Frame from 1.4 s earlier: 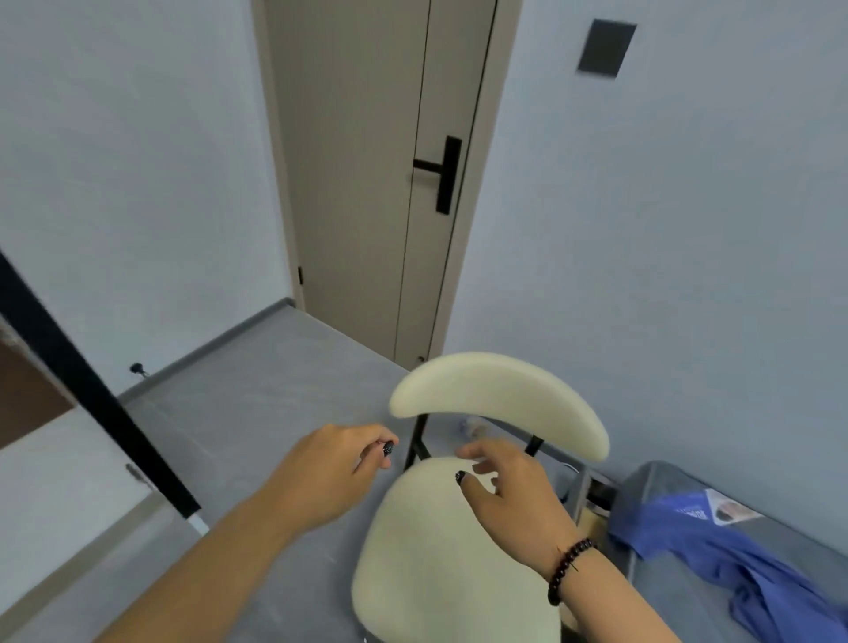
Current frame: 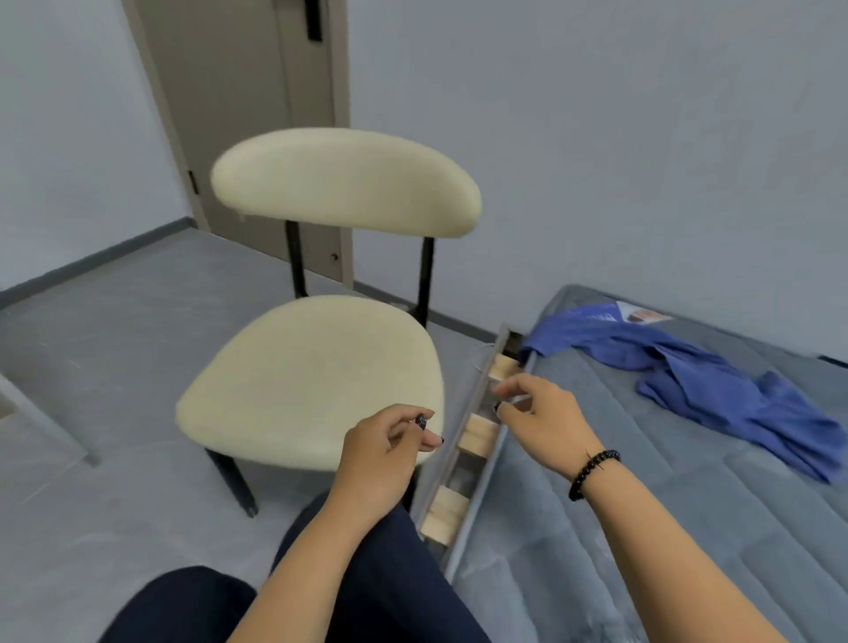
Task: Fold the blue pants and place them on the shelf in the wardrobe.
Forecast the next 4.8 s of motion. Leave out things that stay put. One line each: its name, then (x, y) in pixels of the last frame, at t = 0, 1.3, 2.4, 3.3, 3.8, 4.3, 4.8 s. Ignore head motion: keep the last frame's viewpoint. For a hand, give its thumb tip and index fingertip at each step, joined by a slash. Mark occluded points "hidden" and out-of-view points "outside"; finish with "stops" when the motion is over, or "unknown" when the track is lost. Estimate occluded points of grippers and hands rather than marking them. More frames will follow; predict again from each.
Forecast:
blue pants: (696, 375) (676, 374) (648, 507) (641, 485) (660, 479) (612, 415) (374, 269)
left hand: (414, 428)/(435, 417) (588, 444)/(605, 440) (619, 438)/(624, 445) (659, 532)/(678, 523) (590, 480)/(619, 437) (610, 318)/(590, 329) outside
right hand: (500, 401)/(493, 390) (700, 400)/(692, 394) (759, 532)/(768, 546) (708, 535)/(695, 534) (711, 518)/(687, 508) (688, 304)/(707, 315) outside

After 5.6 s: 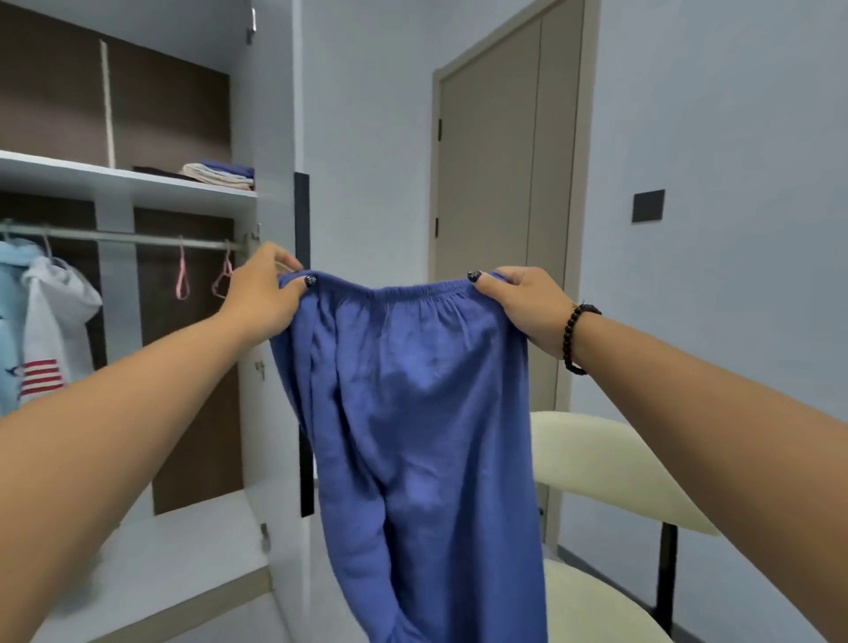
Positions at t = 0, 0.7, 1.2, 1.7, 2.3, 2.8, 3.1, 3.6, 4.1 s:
blue pants: (424, 464) (301, 492) (350, 481) (398, 497) (370, 495) (410, 544) (485, 548) (455, 532) (524, 491)
left hand: (306, 271)/(295, 264) (277, 287)/(269, 289) (334, 302)/(353, 295) (366, 320)/(376, 288) (344, 310)/(352, 307) (466, 373)/(482, 351) (436, 397)/(427, 381) (434, 419)/(433, 422) (491, 426)/(502, 438)
right hand: (467, 277)/(488, 302) (411, 295)/(406, 296) (349, 293)/(352, 299) (387, 305)/(402, 304) (429, 302)/(457, 311) (420, 308)/(440, 326) (483, 336)/(448, 331) (452, 309)/(454, 290) (528, 238)/(568, 230)

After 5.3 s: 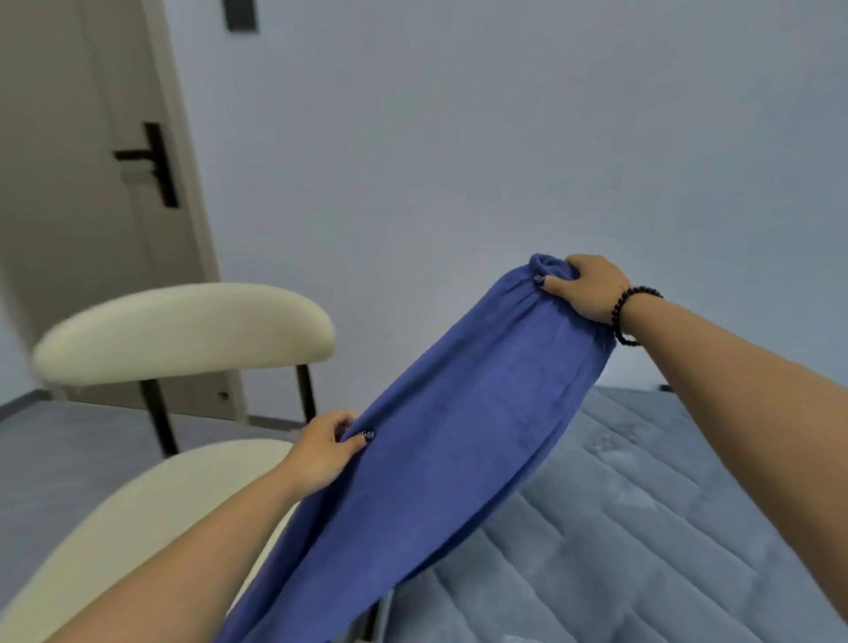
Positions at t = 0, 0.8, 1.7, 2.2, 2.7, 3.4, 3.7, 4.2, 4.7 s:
blue pants: (431, 464) (573, 576) (655, 617) (539, 582) (543, 582) (528, 584) (529, 581) (525, 589) (524, 591)
left hand: (366, 439)/(368, 436) outside/(541, 583) (600, 628)/(574, 629) (410, 564)/(422, 552) (436, 561)/(425, 574) (418, 562)/(423, 565) (411, 550)/(425, 543) (441, 570)/(445, 534) outside/(614, 626)
right hand: (541, 279)/(566, 291) (784, 516)/(804, 530) (839, 476)/outside (509, 492)/(520, 504) (454, 523)/(442, 519) (437, 505)/(438, 515) (438, 529)/(439, 526) (528, 522)/(523, 500) (650, 547)/(649, 546)

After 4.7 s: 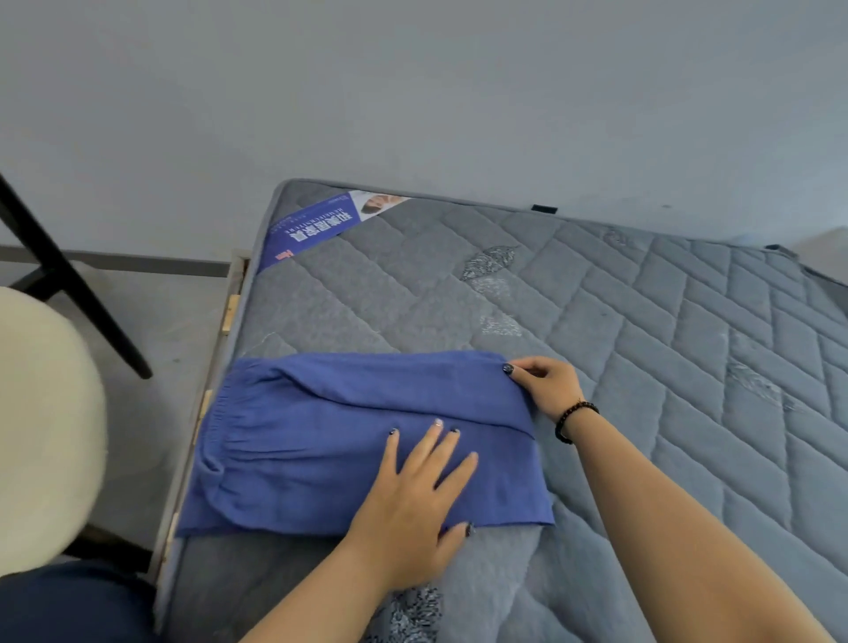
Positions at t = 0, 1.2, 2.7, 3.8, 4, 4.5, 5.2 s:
blue pants: (371, 440) (367, 438) (253, 451) (283, 438) (281, 448) (283, 444) (287, 442)
left hand: (463, 531)/(465, 462) (452, 462)/(462, 429) (196, 403)/(195, 424) (340, 542)/(381, 504) (363, 553)/(385, 499) (366, 531)/(387, 488) (336, 497)/(343, 458)
right hand: (508, 373)/(507, 372) (503, 352)/(525, 375) (298, 418)/(293, 380) (378, 335)/(368, 342) (327, 344)/(323, 344) (340, 361)/(346, 366) (354, 335)/(354, 340)

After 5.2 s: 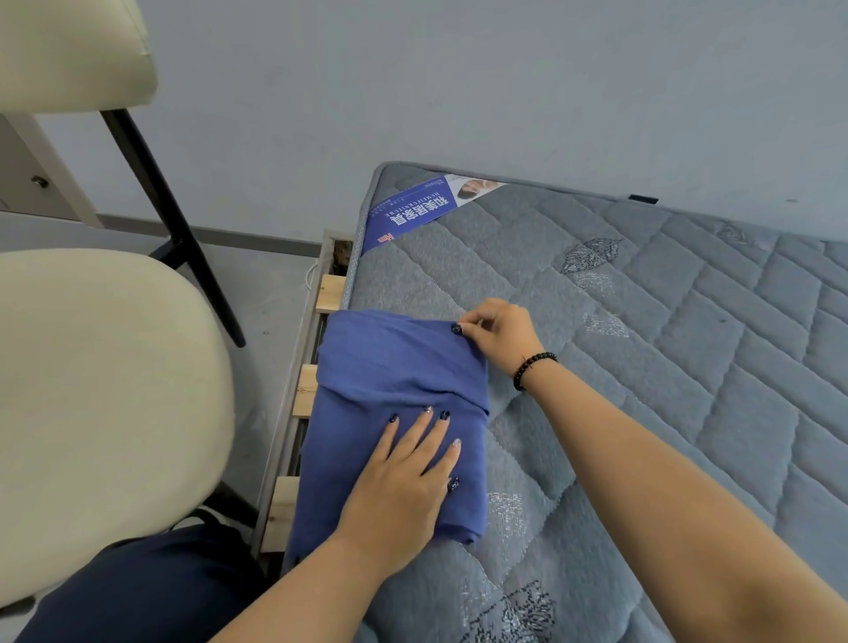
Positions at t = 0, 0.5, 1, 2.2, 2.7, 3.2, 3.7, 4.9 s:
blue pants: (394, 424) (395, 422) (398, 435) (132, 411) hidden hidden hidden hidden
left hand: (443, 485)/(447, 446) (414, 427)/(418, 393) (358, 407)/(338, 404) outside unknown
right hand: (460, 324)/(458, 328) (485, 318)/(490, 345) (434, 422)/(440, 395) (116, 321)/(7, 284) unknown

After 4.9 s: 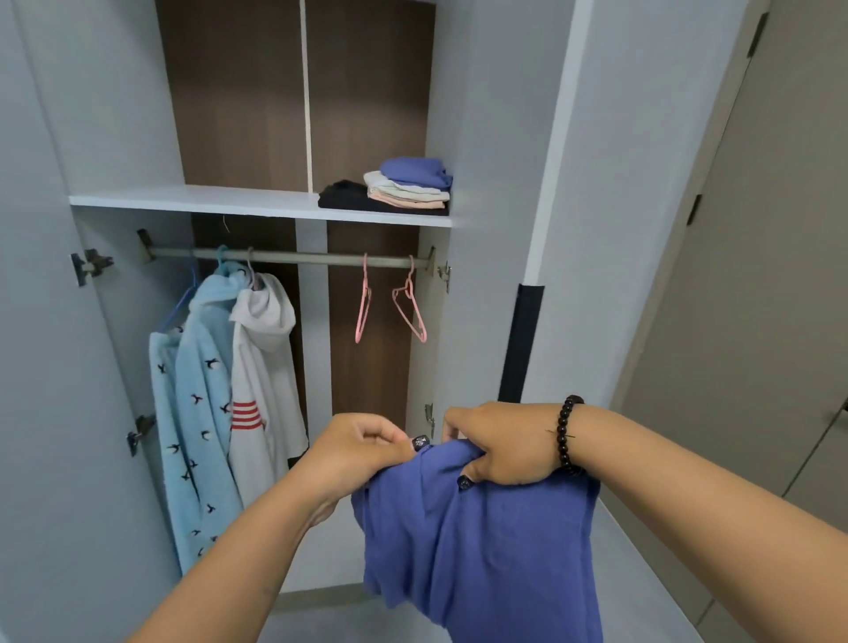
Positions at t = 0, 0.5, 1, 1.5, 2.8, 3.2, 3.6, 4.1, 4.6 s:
blue pants: (484, 537) (318, 461) (311, 359) (298, 251) (408, 173) (398, 169) (399, 169) (388, 157) (354, 143)
left hand: (414, 452)/(414, 454) (266, 402)/(269, 394) (300, 362)/(298, 352) (275, 205)/(284, 212) (430, 157)/(426, 152) (416, 159)/(420, 157) unknown
right hand: (452, 474)/(446, 444) (328, 416)/(329, 405) (317, 327)/(311, 329) (347, 230)/(349, 237) (439, 157)/(435, 156) (406, 157)/(412, 172) (408, 168)/(409, 181) (403, 153)/(416, 148) (336, 182)/(339, 176)

